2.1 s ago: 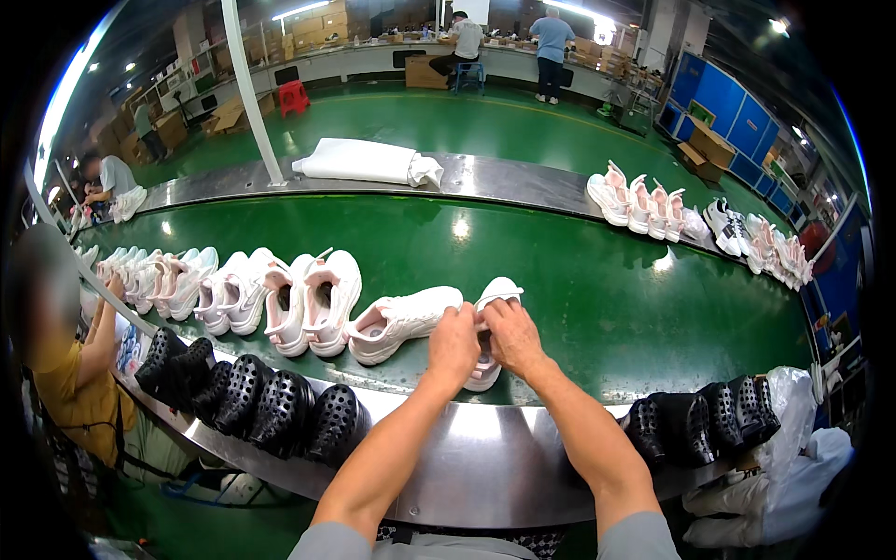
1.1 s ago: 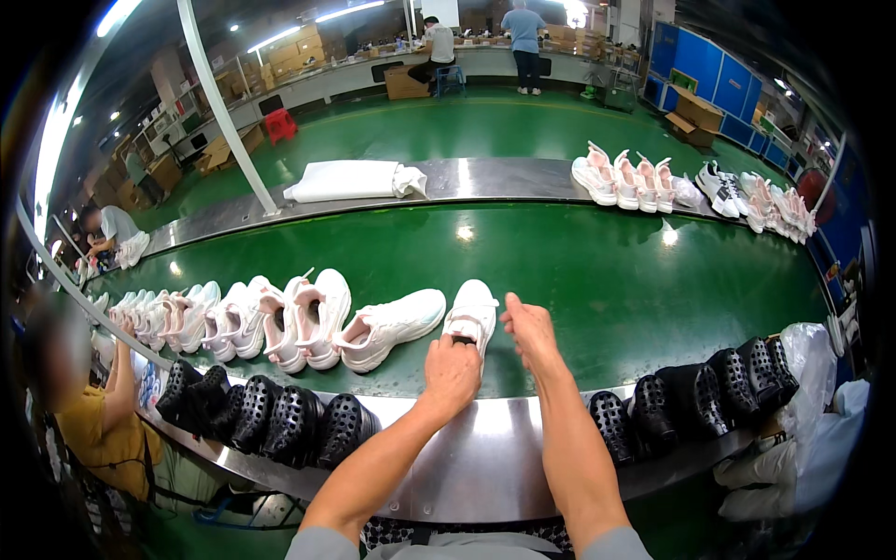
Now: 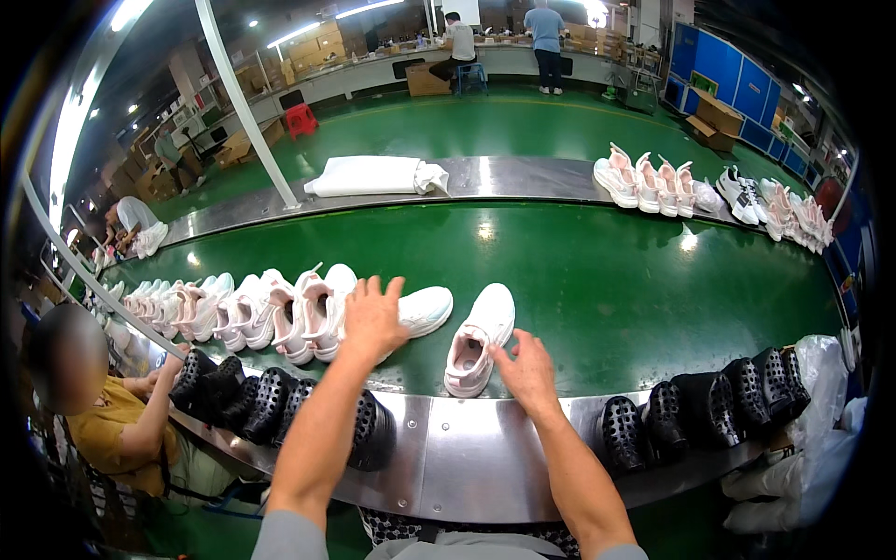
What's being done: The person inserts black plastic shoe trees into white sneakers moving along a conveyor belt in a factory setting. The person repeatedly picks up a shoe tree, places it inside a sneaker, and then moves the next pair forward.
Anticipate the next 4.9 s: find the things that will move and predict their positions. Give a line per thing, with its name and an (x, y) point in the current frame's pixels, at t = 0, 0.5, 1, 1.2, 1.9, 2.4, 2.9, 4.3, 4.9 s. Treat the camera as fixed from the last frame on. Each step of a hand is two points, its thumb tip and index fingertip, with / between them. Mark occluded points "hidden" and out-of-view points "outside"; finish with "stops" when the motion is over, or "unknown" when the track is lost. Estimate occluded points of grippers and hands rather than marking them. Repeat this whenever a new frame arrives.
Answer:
left hand: (406, 322)/(398, 284) (412, 321)/(399, 298) (505, 471)/(500, 437) (496, 475)/(490, 440) (491, 480)/(489, 445) (478, 461)/(478, 427) (512, 487)/(522, 484) outside/(644, 547) outside
right hand: (491, 350)/(510, 345) (488, 358)/(501, 343) (531, 495)/(550, 473) (524, 491)/(543, 470) (524, 497)/(540, 475) outside outside outside unknown

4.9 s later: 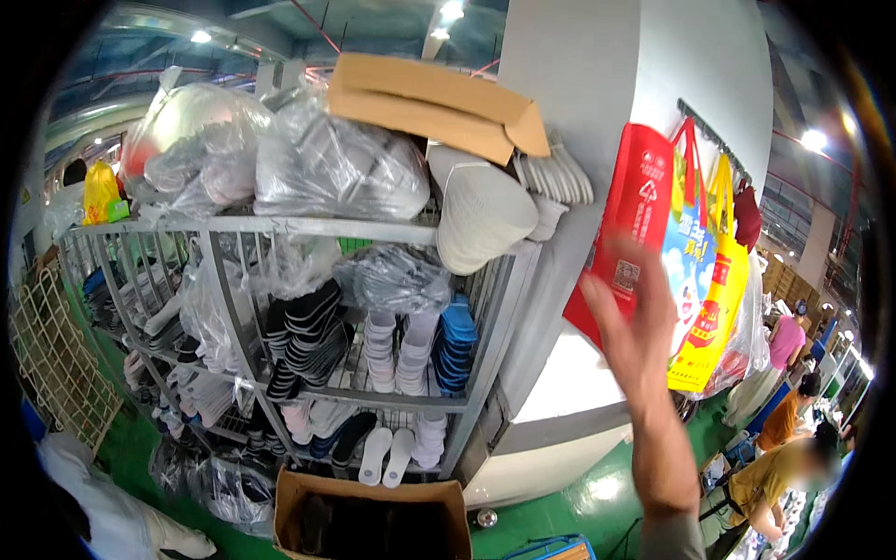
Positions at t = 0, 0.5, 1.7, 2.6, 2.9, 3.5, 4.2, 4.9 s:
brown cardboard shoe box: (437, 108) (429, 98) (232, 455) outside outside outside outside outside
stack of grey insoles: (483, 217) (483, 217) hidden hidden hidden hidden (454, 529) outside
left hand: outside (371, 540)/(365, 528) (143, 501)/(169, 484) outside outside outside outside outside
right hand: (576, 299)/(606, 250) (464, 151)/(450, 68) outside (421, 559)/(409, 547) (407, 556)/(402, 557) (434, 554)/(436, 556) (436, 540)/(456, 540) outside/(425, 550)

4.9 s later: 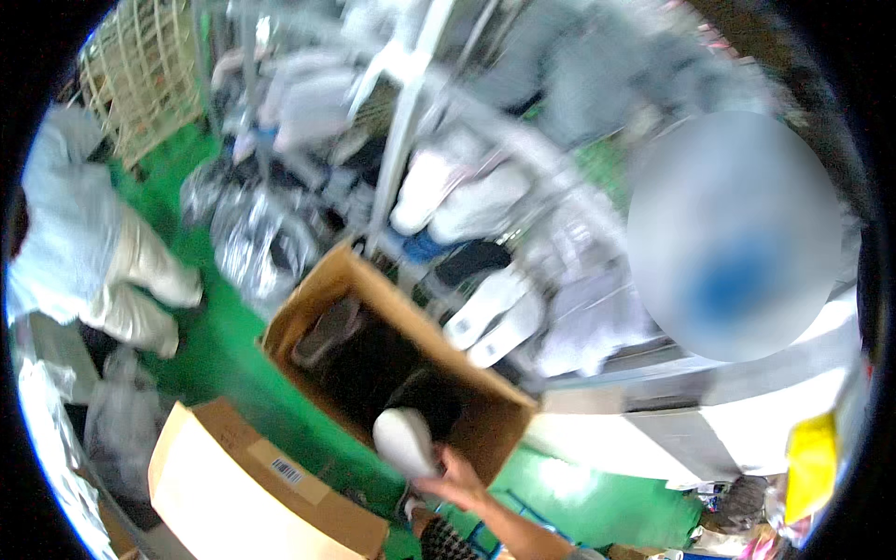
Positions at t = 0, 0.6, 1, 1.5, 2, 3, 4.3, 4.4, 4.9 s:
brown cardboard shoe box: (252, 497) (271, 403) (313, 428) outside hidden hidden hidden hidden hidden
left hand: outside (206, 528)/(231, 489) (235, 540)/(255, 493) outside/(195, 553) unknown

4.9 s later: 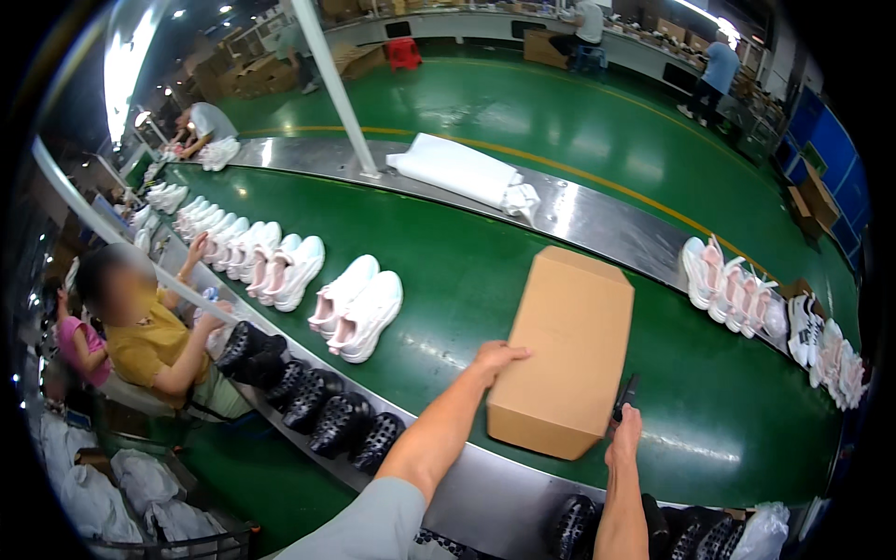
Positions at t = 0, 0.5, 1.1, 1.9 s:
brown cardboard shoe box: (563, 353) (635, 284) hidden hidden
slim black handheld tool: (626, 398) (756, 441) hidden hidden
left hand: (534, 355)/(529, 349) (507, 310)/(525, 284) unknown
right hand: (631, 406)/(626, 408) (748, 478)/(737, 459) unknown

